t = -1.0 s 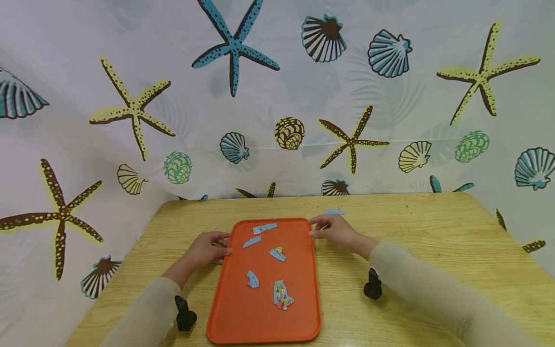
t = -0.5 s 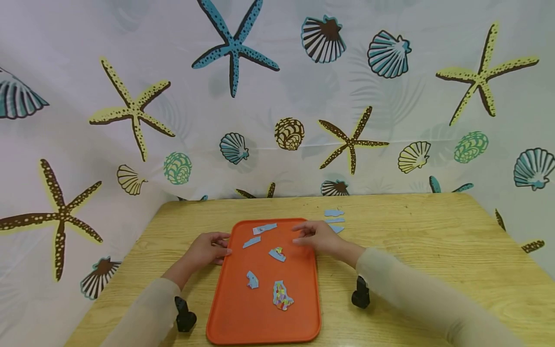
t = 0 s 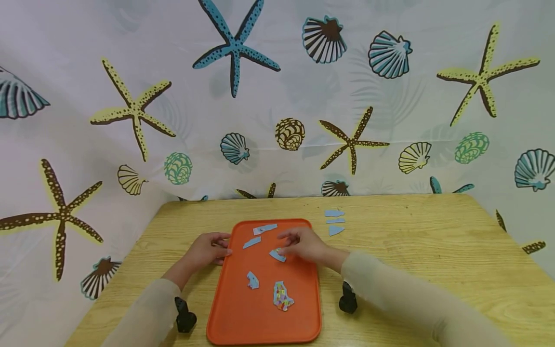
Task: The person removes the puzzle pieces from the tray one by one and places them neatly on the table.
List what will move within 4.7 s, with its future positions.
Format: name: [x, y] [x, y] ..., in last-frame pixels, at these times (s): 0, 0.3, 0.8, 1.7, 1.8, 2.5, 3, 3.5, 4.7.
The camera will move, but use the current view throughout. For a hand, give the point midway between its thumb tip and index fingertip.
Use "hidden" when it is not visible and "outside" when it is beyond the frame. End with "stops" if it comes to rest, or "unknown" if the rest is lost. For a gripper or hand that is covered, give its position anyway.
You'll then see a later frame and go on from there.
light blue puzzle piece with a yellow and red patch: [277, 255] [277, 255] [277, 254] [277, 254] [277, 254] [278, 250] [280, 249] [289, 245] [330, 261]
right hand: [265, 237] [264, 241] [263, 246] [263, 247] [263, 247] [264, 245] [266, 242] [275, 238] [304, 235]

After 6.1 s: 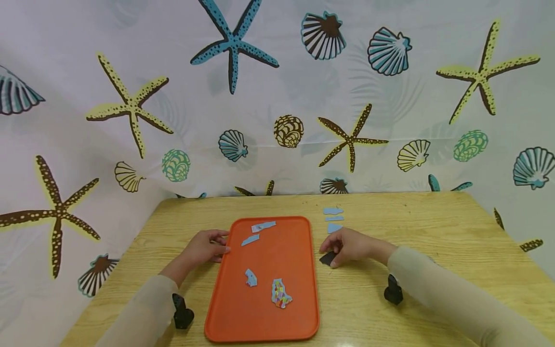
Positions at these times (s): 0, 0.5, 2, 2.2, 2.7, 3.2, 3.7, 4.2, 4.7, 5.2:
light blue puzzle piece with a yellow and red patch: [328, 258] [328, 257] [338, 240] stops
right hand: [307, 250] [306, 250] [318, 229] stops

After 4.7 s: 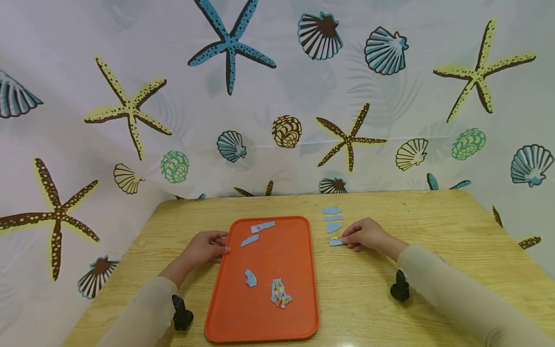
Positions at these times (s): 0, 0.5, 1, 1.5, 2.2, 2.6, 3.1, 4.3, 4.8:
large multicolored puzzle piece: [280, 293] [280, 293] [280, 293] [280, 293] [280, 293] [280, 293] [280, 293] [279, 286] [291, 268]
right hand: [322, 232] [321, 230] [307, 233] [287, 244] [266, 267] [263, 274] [263, 279] [266, 272] [276, 256]

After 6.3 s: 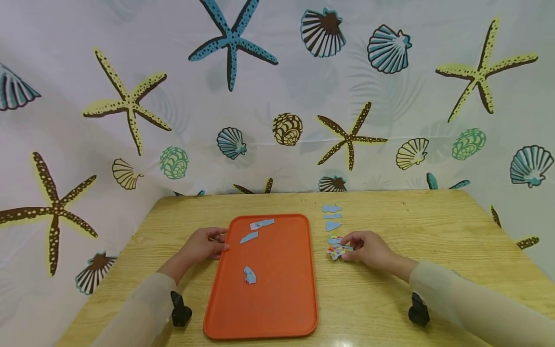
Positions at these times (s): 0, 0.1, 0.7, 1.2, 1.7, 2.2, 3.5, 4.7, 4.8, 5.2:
right hand: [320, 243] [320, 243] [319, 244] [319, 244] [319, 244] [319, 241] [250, 253] [236, 269] stops

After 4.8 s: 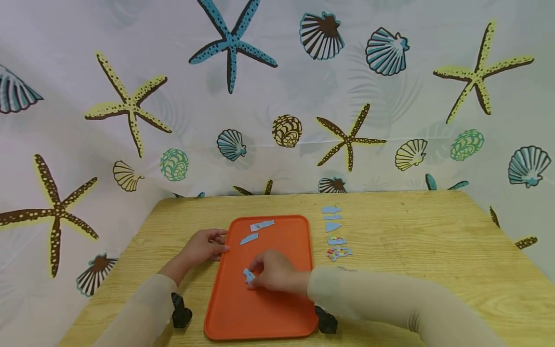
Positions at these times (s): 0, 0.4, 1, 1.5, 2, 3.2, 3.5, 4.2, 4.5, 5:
small notched light blue puzzle piece: [249, 277] [248, 276] [246, 276] [246, 275] [251, 271] [301, 259] [313, 260] [336, 263] [338, 265] [340, 265]
right hand: [236, 270] [236, 267] [236, 267] [237, 266] [241, 262] [287, 250] [297, 252] [318, 254] stops

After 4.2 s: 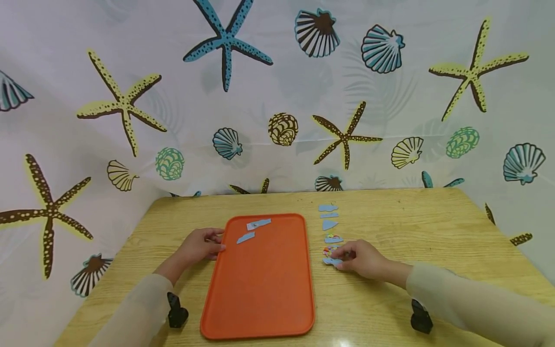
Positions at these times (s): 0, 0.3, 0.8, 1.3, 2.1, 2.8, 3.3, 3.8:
right hand: [314, 253] [317, 254] [318, 254] [317, 253] [295, 228] [263, 218] [254, 213] [251, 215]

